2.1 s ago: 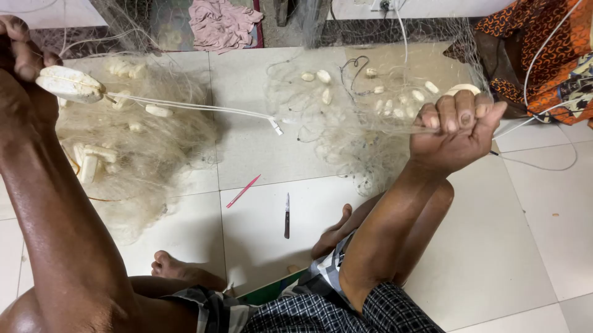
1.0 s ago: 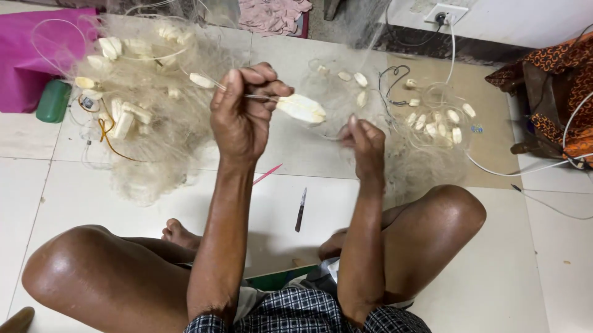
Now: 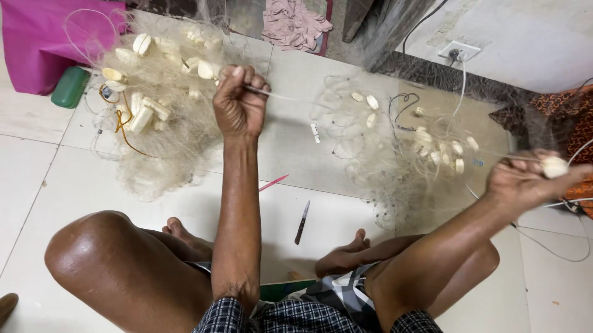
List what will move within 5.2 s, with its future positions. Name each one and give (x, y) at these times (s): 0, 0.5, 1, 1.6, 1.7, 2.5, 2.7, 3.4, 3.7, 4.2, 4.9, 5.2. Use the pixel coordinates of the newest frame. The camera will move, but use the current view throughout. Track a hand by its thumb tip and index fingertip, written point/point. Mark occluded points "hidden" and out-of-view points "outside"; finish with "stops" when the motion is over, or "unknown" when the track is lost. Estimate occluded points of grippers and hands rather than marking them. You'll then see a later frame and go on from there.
fishing net with white cord and floats: (371, 125) (346, 128) (400, 95) (350, 76) (345, 77) (326, 84) (310, 112) (309, 112) (314, 118) (309, 112) (280, 111) (288, 114)
left hand: (239, 72)/(229, 81) (340, 123)/(337, 125) (344, 68)/(358, 98) (189, 54)/(186, 51) (188, 65)/(186, 60) (235, 97)/(239, 85) (254, 107)/(263, 95) (247, 106)/(255, 94) (251, 106)/(261, 95) (237, 102)/(235, 93) (161, 121)/(150, 116) (167, 122)/(160, 117)
right hand: outside/(558, 163) (368, 129)/(347, 119) (513, 135)/(482, 147) (570, 90)/(538, 100) (565, 88)/(531, 102) (489, 94)/(472, 95) (421, 94)/(390, 97) (392, 82)/(374, 95) (392, 82)/(375, 86) (415, 81)/(396, 85) (450, 68)/(429, 75) (450, 70)/(430, 74)

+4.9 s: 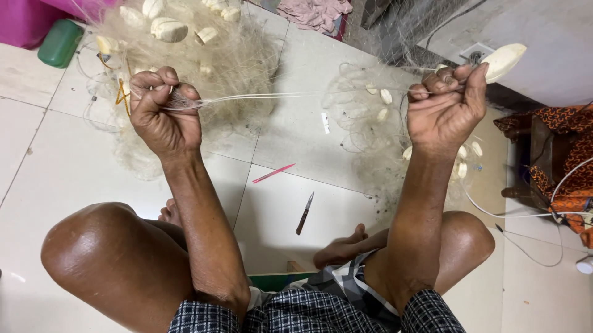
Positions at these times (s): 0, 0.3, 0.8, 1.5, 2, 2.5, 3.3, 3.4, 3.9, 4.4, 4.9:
fishing net with white cord and floats: (301, 94) (310, 98) (398, 113) (412, 106) (409, 99) (397, 103) (399, 107) (398, 108) (383, 103) (367, 107) (347, 126)
left hand: (163, 88)/(151, 82) (169, 90)/(163, 83) (226, 84)/(246, 62) (306, 143)/(320, 148) (366, 85)/(376, 79) (337, 93)/(346, 94) (346, 92)/(361, 85) (351, 90)/(368, 83) (327, 87)/(337, 78) (326, 100)/(342, 98) (335, 118)/(349, 121)
right hand: (488, 70)/(466, 75) (488, 73)/(468, 74) (487, 80)/(466, 78) (521, 65)/(502, 66) (509, 68)/(492, 68) (498, 69)/(481, 67) (490, 72)/(470, 72) (483, 72)/(464, 70) (477, 75)/(462, 73) (449, 84)/(440, 80) (409, 80)/(365, 83)

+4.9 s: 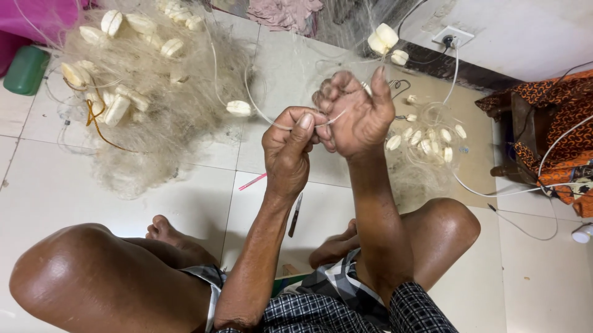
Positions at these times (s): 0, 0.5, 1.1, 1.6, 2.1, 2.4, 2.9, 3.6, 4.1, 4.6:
fishing net with white cord and floats: (324, 123) (325, 118) (324, 118) (337, 116) (335, 124) (340, 125) (343, 126) (341, 133) stops
left hand: (309, 117)/(324, 118) (312, 118)/(313, 116) (294, 112)/(300, 115) (328, 121)/(329, 120) (317, 122)/(330, 118) (335, 124)/(336, 124) (328, 124)/(331, 126) (317, 127)/(317, 120) (283, 118)/(310, 133) (257, 115)/(287, 130)
right hand: (383, 70)/(339, 77) (346, 99)/(342, 105) (383, 90)/(375, 97) (368, 108)/(358, 107) (349, 117)/(350, 120) (353, 118)/(355, 124) (361, 115)/(360, 124) (382, 103)/(379, 106) (399, 91)/(389, 97) (422, 85)/(410, 91)

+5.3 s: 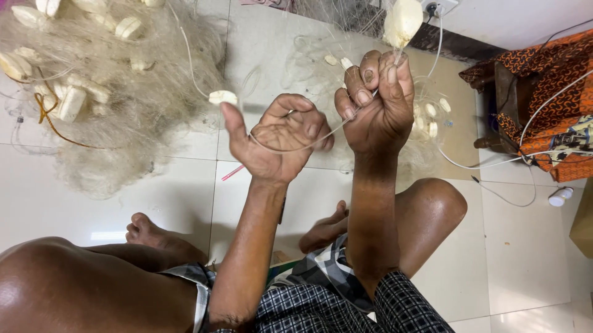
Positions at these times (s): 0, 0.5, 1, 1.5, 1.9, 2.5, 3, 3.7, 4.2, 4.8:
fishing net with white cord and floats: (334, 131) (336, 126) (338, 114) (325, 113) (322, 115) (321, 119) (316, 126) (313, 117) (320, 123) (315, 116)
left hand: (223, 105)/(305, 108) (311, 91)/(327, 73) (303, 92)/(310, 88) (297, 83)/(311, 71) (278, 82)/(290, 76) (308, 106)/(315, 92) (288, 106)/(305, 103) (278, 121)/(298, 115) (270, 133)/(309, 114) (283, 111)/(298, 89)
right hand: (396, 68)/(388, 73) (391, 66)/(387, 75) (397, 64)/(387, 61) (381, 61)/(384, 68) (368, 70)/(375, 65) (360, 77)/(368, 71) (338, 86)/(324, 72) (334, 77)/(330, 74) (339, 73)/(335, 71) (347, 71)/(346, 71)

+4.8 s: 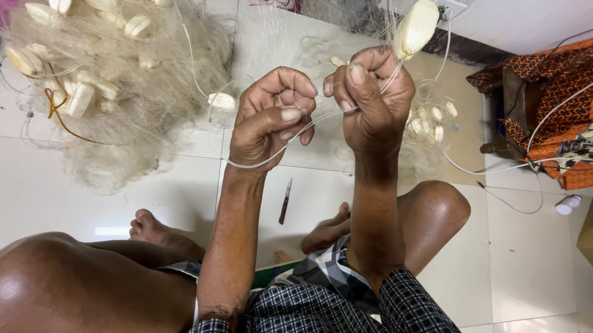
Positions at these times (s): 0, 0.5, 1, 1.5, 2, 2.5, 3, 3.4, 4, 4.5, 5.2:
fishing net with white cord and floats: (324, 115) (323, 117) (319, 113) (326, 106) (326, 112) (316, 104) (303, 93) (304, 95) (298, 84) (319, 111) (306, 125)
left hand: (293, 110)/(308, 88) (283, 124)/(306, 89) (280, 109)/(301, 62) (292, 111)/(313, 66) (292, 112)/(316, 67) (297, 89)/(302, 81) (255, 78)/(261, 77) (260, 88)/(265, 84) (254, 64)/(258, 58) (299, 107)/(303, 106) (260, 113)/(255, 115)
right hand: (356, 71)/(356, 72) (352, 81)/(353, 77) (332, 89)/(322, 77) (345, 53)/(339, 49) (332, 75)/(328, 70) (356, 58)/(353, 58) (354, 65)/(354, 69) (360, 64)/(356, 61) (360, 69)/(356, 71) (364, 64)/(361, 62) (375, 63)/(369, 62)

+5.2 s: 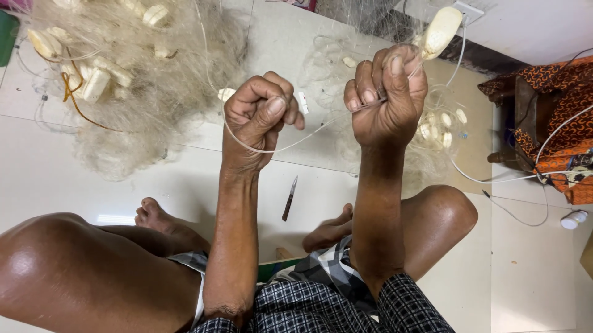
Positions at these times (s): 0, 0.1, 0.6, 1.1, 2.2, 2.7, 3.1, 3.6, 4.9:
fishing net with white cord and floats: (327, 120) (330, 120) (345, 84) (301, 86) (312, 79) (303, 72) (240, 89) (270, 102) (328, 82)
small knife with dark handle: (289, 199) (289, 199) (289, 199) (289, 199) (289, 199) (289, 199) (289, 199) (293, 208) (313, 141)
left hand: (283, 105)/(278, 107) (281, 104)/(280, 107) (337, 76)/(351, 58) (220, 69)/(234, 58) (254, 63)/(251, 59) (232, 61)/(231, 50) (196, 50)/(200, 42) (247, 76)/(256, 68) (226, 55)/(252, 35)
right hand: (399, 62)/(394, 61) (396, 66)/(391, 68) (334, 82)/(329, 80) (360, 33)/(355, 35) (435, 39)/(429, 41) (465, 18)/(458, 28) (303, 133)/(305, 140) (302, 197)/(305, 200) (427, 54)/(406, 67)

